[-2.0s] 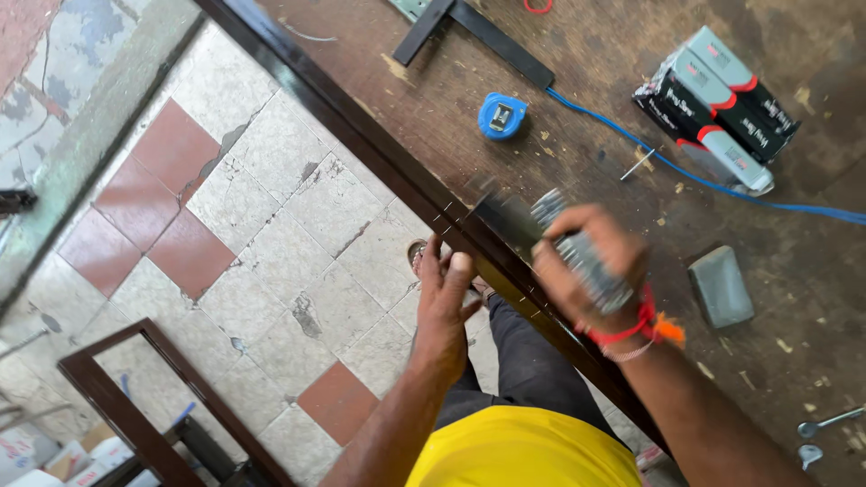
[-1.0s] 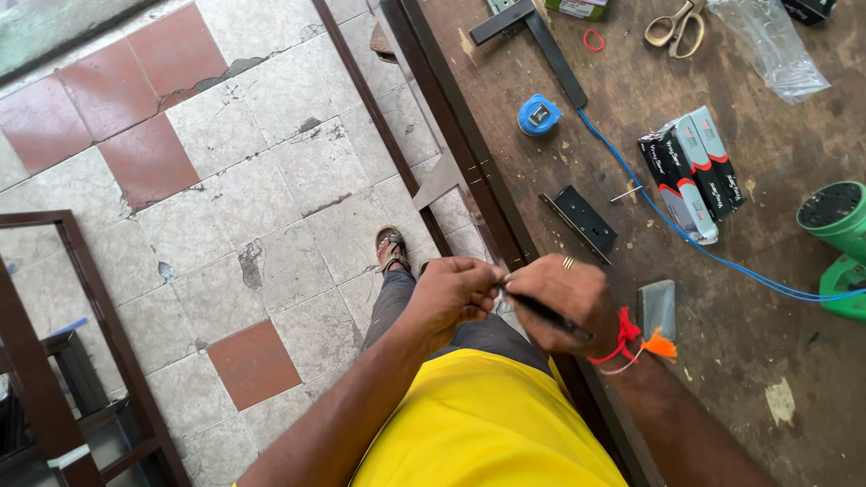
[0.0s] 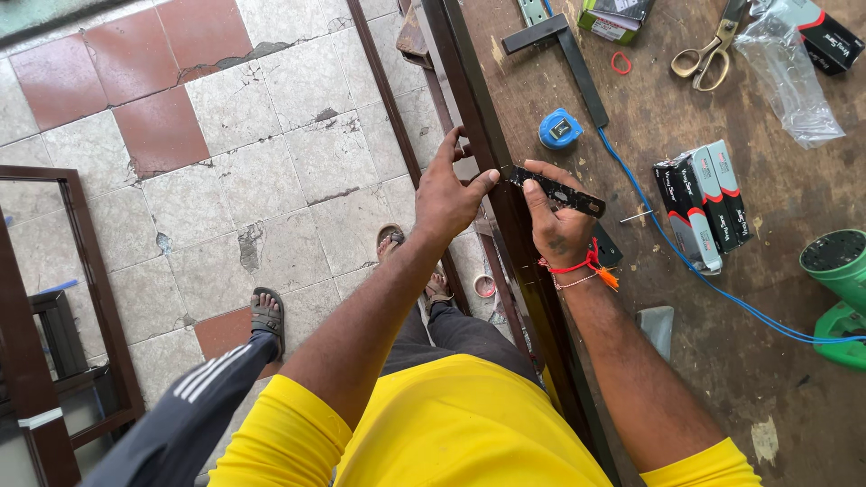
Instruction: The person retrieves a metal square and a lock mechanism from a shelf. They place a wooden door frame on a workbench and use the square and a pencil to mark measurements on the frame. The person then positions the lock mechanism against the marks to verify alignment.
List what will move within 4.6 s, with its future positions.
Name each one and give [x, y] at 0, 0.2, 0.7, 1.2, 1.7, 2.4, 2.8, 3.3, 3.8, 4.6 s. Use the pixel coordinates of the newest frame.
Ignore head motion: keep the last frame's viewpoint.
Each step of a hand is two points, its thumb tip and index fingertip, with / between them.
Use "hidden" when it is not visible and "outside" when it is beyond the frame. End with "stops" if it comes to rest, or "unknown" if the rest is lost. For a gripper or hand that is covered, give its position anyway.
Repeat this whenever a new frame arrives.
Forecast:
dark metal L-shaped try square: [574, 60] [574, 60] [574, 60] [574, 60] [574, 60] [569, 48] [551, 233] [527, 229] [495, 240] [544, 270]
flat shiny metal strip: [553, 191] [554, 190] [553, 195] [557, 191] [614, 97] [620, 60] [624, 214] [567, 285] [557, 294] [600, 337]
left hand: [497, 175]/[457, 125] [499, 175]/[457, 126] [497, 169]/[458, 121] [498, 171]/[461, 122] [494, 168]/[454, 121] [454, 194]/[450, 156] [518, 272]/[533, 227] [513, 304]/[530, 255] [511, 267]/[495, 280] [549, 294]/[528, 287]
right hand: [531, 181]/[530, 165] [530, 180]/[532, 164] [530, 184]/[530, 165] [531, 180]/[532, 165] [610, 88]/[602, 68] [592, 76]/[602, 69] [577, 215]/[595, 208] [537, 274]/[547, 256] [531, 275]/[538, 267] [569, 324]/[577, 298]

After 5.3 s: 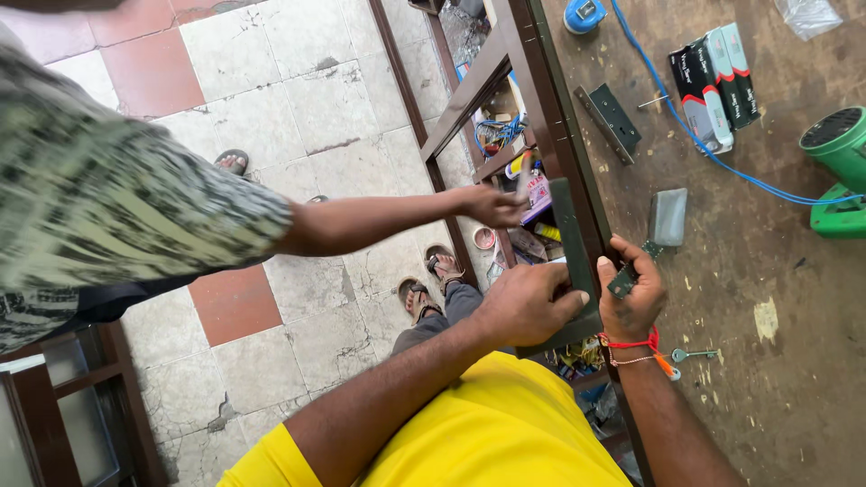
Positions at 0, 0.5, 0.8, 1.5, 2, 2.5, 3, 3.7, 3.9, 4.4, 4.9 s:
dark metal L-shaped try square: [578, 268] [517, 172] [489, 137] [493, 139] [492, 140] [491, 136] [489, 133] [488, 135] [486, 135] stops
flat shiny metal strip: [633, 269] [597, 259] [581, 260] [584, 258] [585, 260] [588, 256] [623, 186] [571, 128] [535, 89] [526, 76] [530, 94]
left hand: [581, 301]/[564, 293] [522, 183]/[513, 194] [491, 150]/[480, 167] [496, 150]/[485, 171] [497, 152]/[484, 173] [496, 152]/[487, 172] [493, 147]/[485, 169] [492, 151]/[481, 171] stops
right hand: [606, 257]/[617, 240] [565, 257]/[578, 235] [549, 261]/[561, 234] [557, 256]/[566, 231] [561, 257]/[567, 232] [565, 255]/[569, 233] [639, 175]/[597, 157] [570, 109]/[545, 100] [529, 79]/[520, 56] [513, 65]/[502, 45] [521, 83]/[508, 65]

